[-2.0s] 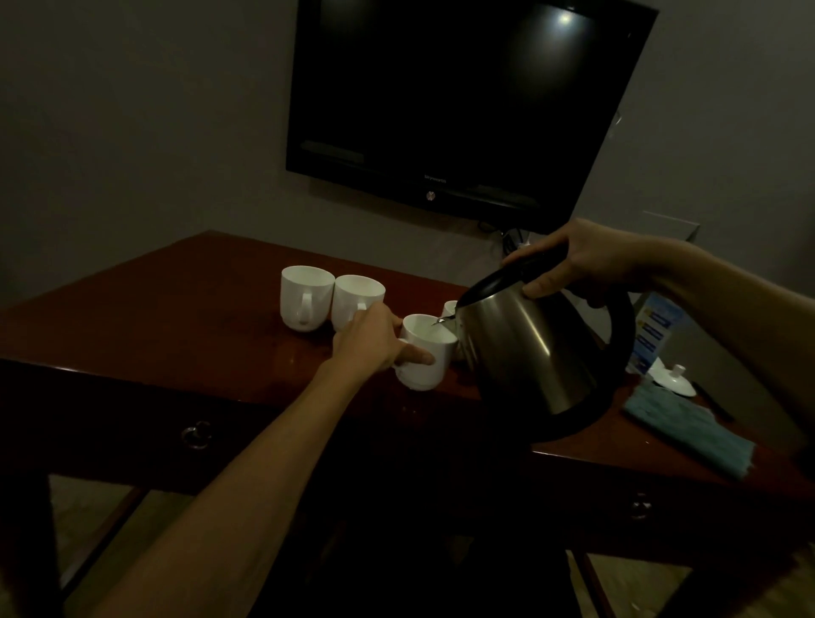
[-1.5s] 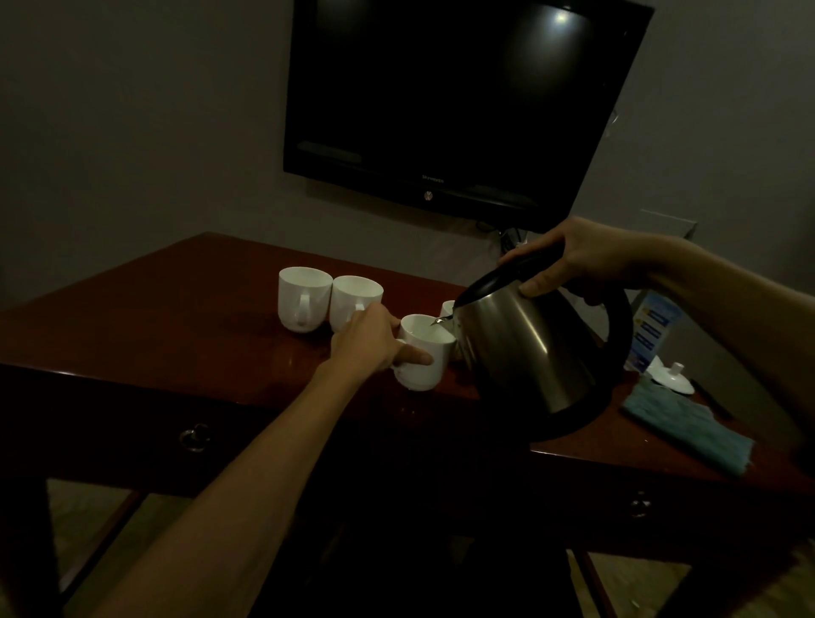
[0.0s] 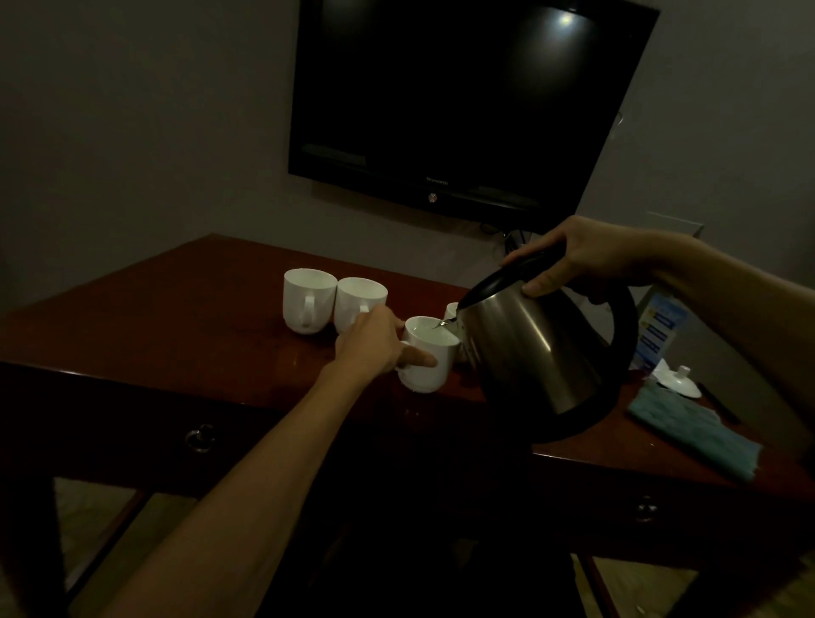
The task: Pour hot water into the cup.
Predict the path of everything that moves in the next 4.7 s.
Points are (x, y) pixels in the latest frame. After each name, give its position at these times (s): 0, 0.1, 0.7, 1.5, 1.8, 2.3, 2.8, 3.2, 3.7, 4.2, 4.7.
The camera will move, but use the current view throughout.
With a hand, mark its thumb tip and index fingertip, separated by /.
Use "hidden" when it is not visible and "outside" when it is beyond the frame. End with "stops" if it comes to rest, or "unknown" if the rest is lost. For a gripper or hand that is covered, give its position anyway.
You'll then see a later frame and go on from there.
stainless steel electric kettle: (539, 348) (539, 348) (540, 350) (536, 367) (542, 370) stops
white ceramic mug: (428, 354) (428, 354) (428, 354) (429, 353) (428, 352) (418, 333) (423, 324) (424, 321) stops
white ceramic mug: (360, 305) (360, 305) (360, 305) (360, 305) (360, 305) (360, 305) (360, 305) (360, 305) (362, 306) (366, 324) (387, 347)
left hand: (434, 362)/(407, 342) (434, 362)/(407, 341) (434, 361)/(407, 340) (435, 358)/(408, 348) (439, 355)/(407, 351) (434, 333)/(397, 322) (439, 323)/(402, 311) (445, 318)/(403, 314) (375, 307)/(334, 286) (387, 328)/(350, 319) (395, 353)/(362, 348)
right hand: (529, 289)/(500, 259) (530, 289)/(499, 259) (535, 291)/(505, 261) (584, 345)/(576, 295) (588, 354)/(589, 300) stops

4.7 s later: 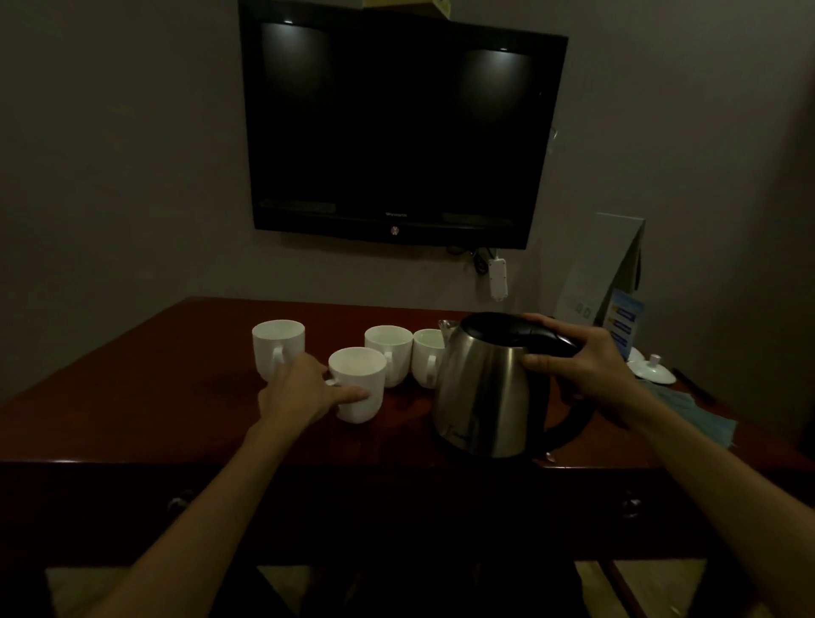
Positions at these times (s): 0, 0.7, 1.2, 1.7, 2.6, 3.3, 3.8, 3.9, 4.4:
white ceramic mug: (357, 385) (404, 399) stops
left hand: (361, 390)/(331, 390) (409, 412)/(373, 397) (413, 410)/(381, 394) (414, 409)/(378, 390) stops
right hand: (530, 362)/(525, 312) (533, 347)/(511, 305) (503, 327)/(474, 301) (492, 324)/(460, 302) (476, 320)/(450, 299) (476, 316)/(446, 298) (473, 314)/(445, 296) stops

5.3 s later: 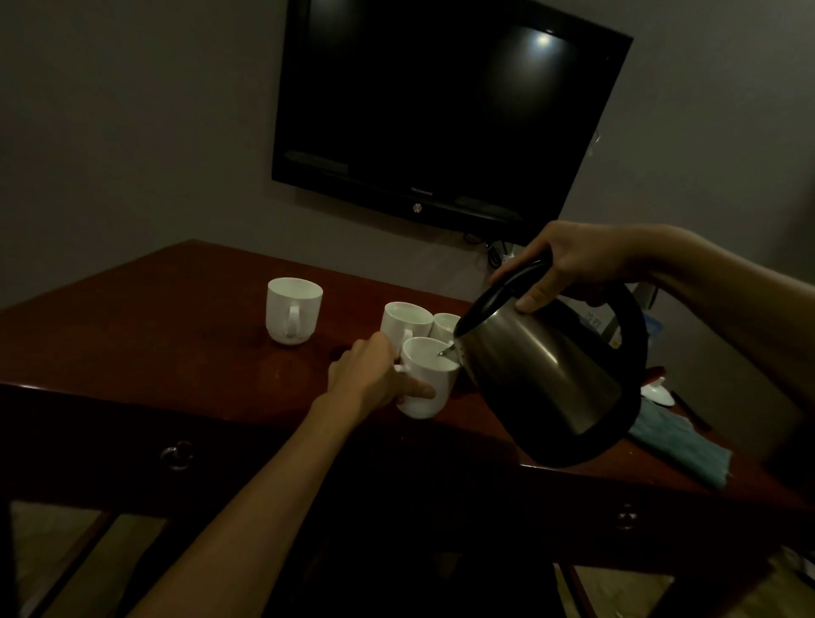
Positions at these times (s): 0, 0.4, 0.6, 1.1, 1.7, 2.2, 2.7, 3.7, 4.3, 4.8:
stainless steel electric kettle: (549, 366) (548, 364) (549, 364) (548, 363) (548, 362) (548, 361) (545, 369) (543, 389) (553, 389) (545, 389)
white ceramic mug: (427, 377) (426, 377) (427, 377) (427, 378) (427, 377) (427, 377) (426, 377) (423, 381) (368, 361) (362, 340)
left hand: (435, 394)/(400, 365) (433, 393)/(400, 359) (433, 392)/(398, 358) (433, 394)/(399, 363) (433, 392)/(396, 363) (432, 393)/(397, 359) (433, 391)/(397, 363) (433, 393)/(390, 373) (383, 368)/(341, 354) (379, 344)/(342, 337)
right hand: (521, 301)/(490, 282) (519, 299)/(489, 280) (518, 300)/(487, 279) (518, 299)/(487, 279) (515, 299)/(484, 279) (513, 298)/(484, 277) (529, 303)/(495, 282) (590, 372)/(593, 321) (612, 369)/(593, 311) (588, 370)/(591, 319)

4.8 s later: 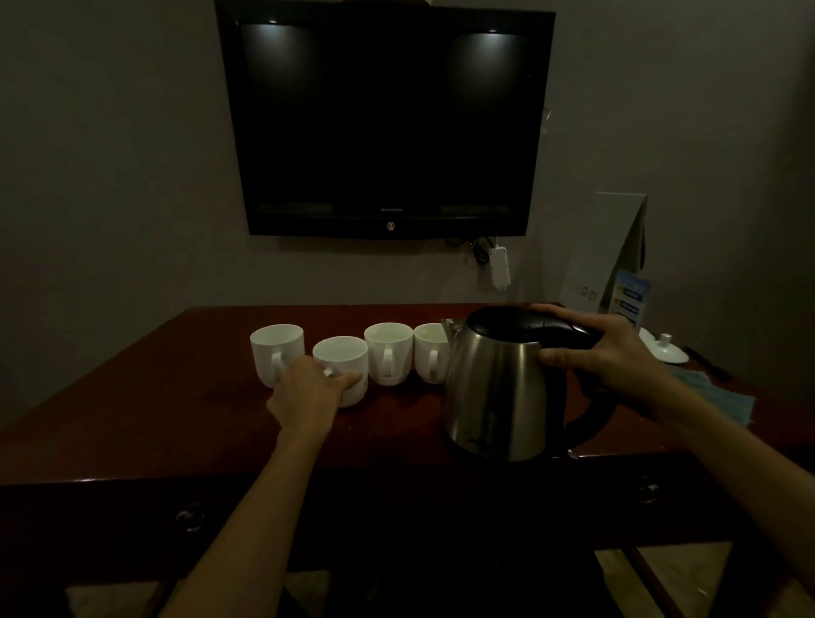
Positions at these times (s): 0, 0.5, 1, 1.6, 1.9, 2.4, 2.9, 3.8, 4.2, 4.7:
stainless steel electric kettle: (509, 382) (509, 382) (507, 383) (507, 383) (506, 383) (506, 383) (507, 384) (513, 380) (537, 375) (528, 369)
white ceramic mug: (278, 354) (278, 354) (278, 354) (278, 354) (277, 355) (278, 356) (275, 378) (404, 401) (419, 398) (425, 397)
left hand: (358, 371)/(323, 372) (357, 361)/(321, 362) (357, 355)/(322, 361) (285, 340)/(251, 327) (278, 355)/(234, 340) (295, 361)/(262, 354) (299, 375)/(255, 371) (410, 407)/(388, 386) (423, 406)/(402, 391) (426, 406)/(404, 389)
right hand: (546, 355)/(537, 304) (546, 354)/(538, 303) (545, 356)/(536, 305) (545, 356)/(538, 304) (543, 359)/(538, 306) (547, 357)/(538, 302) (547, 357)/(538, 303) (542, 343)/(530, 298) (534, 323)/(510, 292) (512, 316)/(482, 295)

